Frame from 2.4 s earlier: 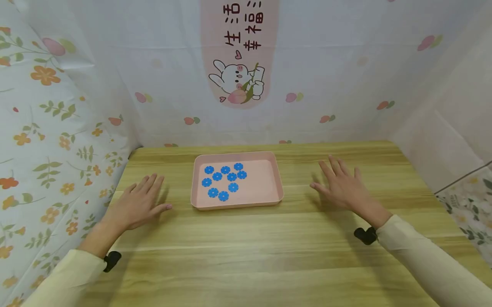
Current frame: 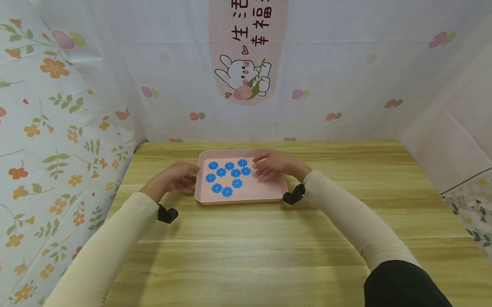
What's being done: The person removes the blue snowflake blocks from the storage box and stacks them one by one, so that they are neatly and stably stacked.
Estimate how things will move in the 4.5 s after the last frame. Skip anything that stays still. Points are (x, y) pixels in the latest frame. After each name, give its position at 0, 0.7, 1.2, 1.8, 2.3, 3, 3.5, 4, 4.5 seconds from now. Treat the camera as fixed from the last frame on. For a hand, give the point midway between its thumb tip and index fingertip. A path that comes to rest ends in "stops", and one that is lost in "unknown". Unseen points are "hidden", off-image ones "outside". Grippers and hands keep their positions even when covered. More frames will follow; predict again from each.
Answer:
blue snowflake block: (246, 171) (246, 171) (246, 172) (247, 172) (259, 163) (291, 160) (306, 164) (309, 168) (308, 169)
right hand: (256, 164) (248, 170) (248, 172) (252, 174) (261, 161) (295, 158) (310, 162) (313, 166) (317, 163)

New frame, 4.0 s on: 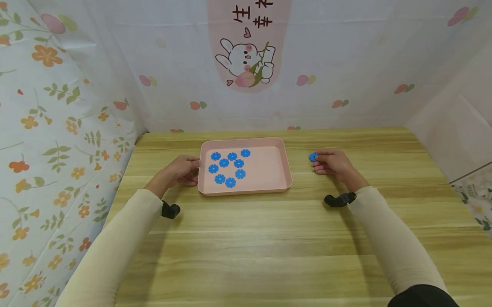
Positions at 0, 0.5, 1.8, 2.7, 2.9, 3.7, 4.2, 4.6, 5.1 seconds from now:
blue snowflake block: (245, 153) (245, 153) (245, 153) (245, 153) (245, 153) (246, 154) (248, 155) (255, 154) (274, 148)
right hand: (318, 155) (322, 152) (279, 138) (255, 145) (251, 146) (247, 152) (251, 158) (256, 153) (276, 145)

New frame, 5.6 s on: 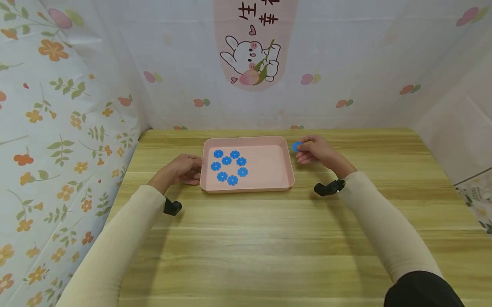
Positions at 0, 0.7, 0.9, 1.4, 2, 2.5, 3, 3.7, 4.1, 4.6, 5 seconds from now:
blue snowflake block: (297, 147) (316, 153) (316, 156) stops
right hand: (300, 145) (320, 151) (321, 153) (320, 153) (320, 154) (309, 143) (284, 143) (263, 152) (253, 159) (246, 167) (243, 171)

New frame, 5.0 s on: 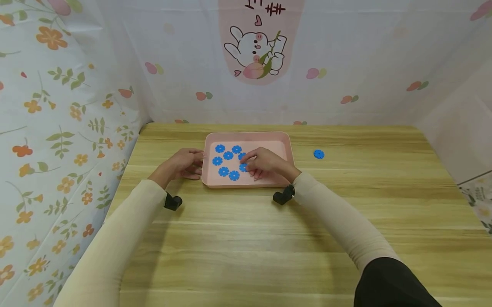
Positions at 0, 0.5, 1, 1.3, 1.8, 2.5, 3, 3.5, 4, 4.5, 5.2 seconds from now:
blue snowflake block: (244, 167) (246, 166) (250, 164) (258, 157) (279, 151) (302, 147) (318, 147) (318, 152) stops
right hand: (245, 166) (247, 167) (255, 161) (262, 155) (281, 146) (304, 146) (321, 144) (324, 148) (323, 150) (323, 151) (313, 139)

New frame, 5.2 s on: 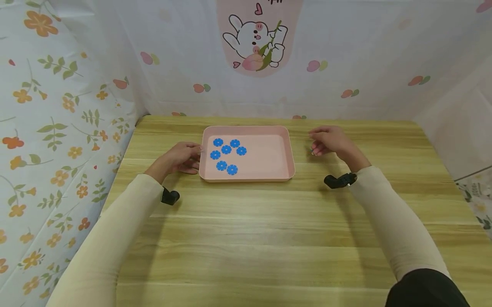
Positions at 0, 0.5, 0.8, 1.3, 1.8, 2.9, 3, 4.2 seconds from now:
blue snowflake block: (232, 170) (232, 170) (232, 170) (232, 170) (232, 170) (232, 170) (235, 169) (259, 147)
right hand: (312, 133) (287, 133) (270, 139) (252, 146) (238, 160) (237, 169) (238, 169) (259, 144)

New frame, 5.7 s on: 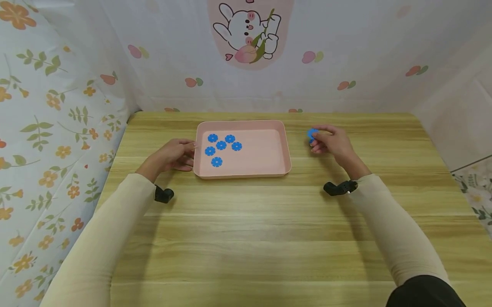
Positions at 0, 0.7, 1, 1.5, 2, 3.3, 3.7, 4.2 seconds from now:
right hand: (316, 129) (320, 136) (319, 137) (318, 138) (316, 139) (313, 125) (295, 118) (276, 119)

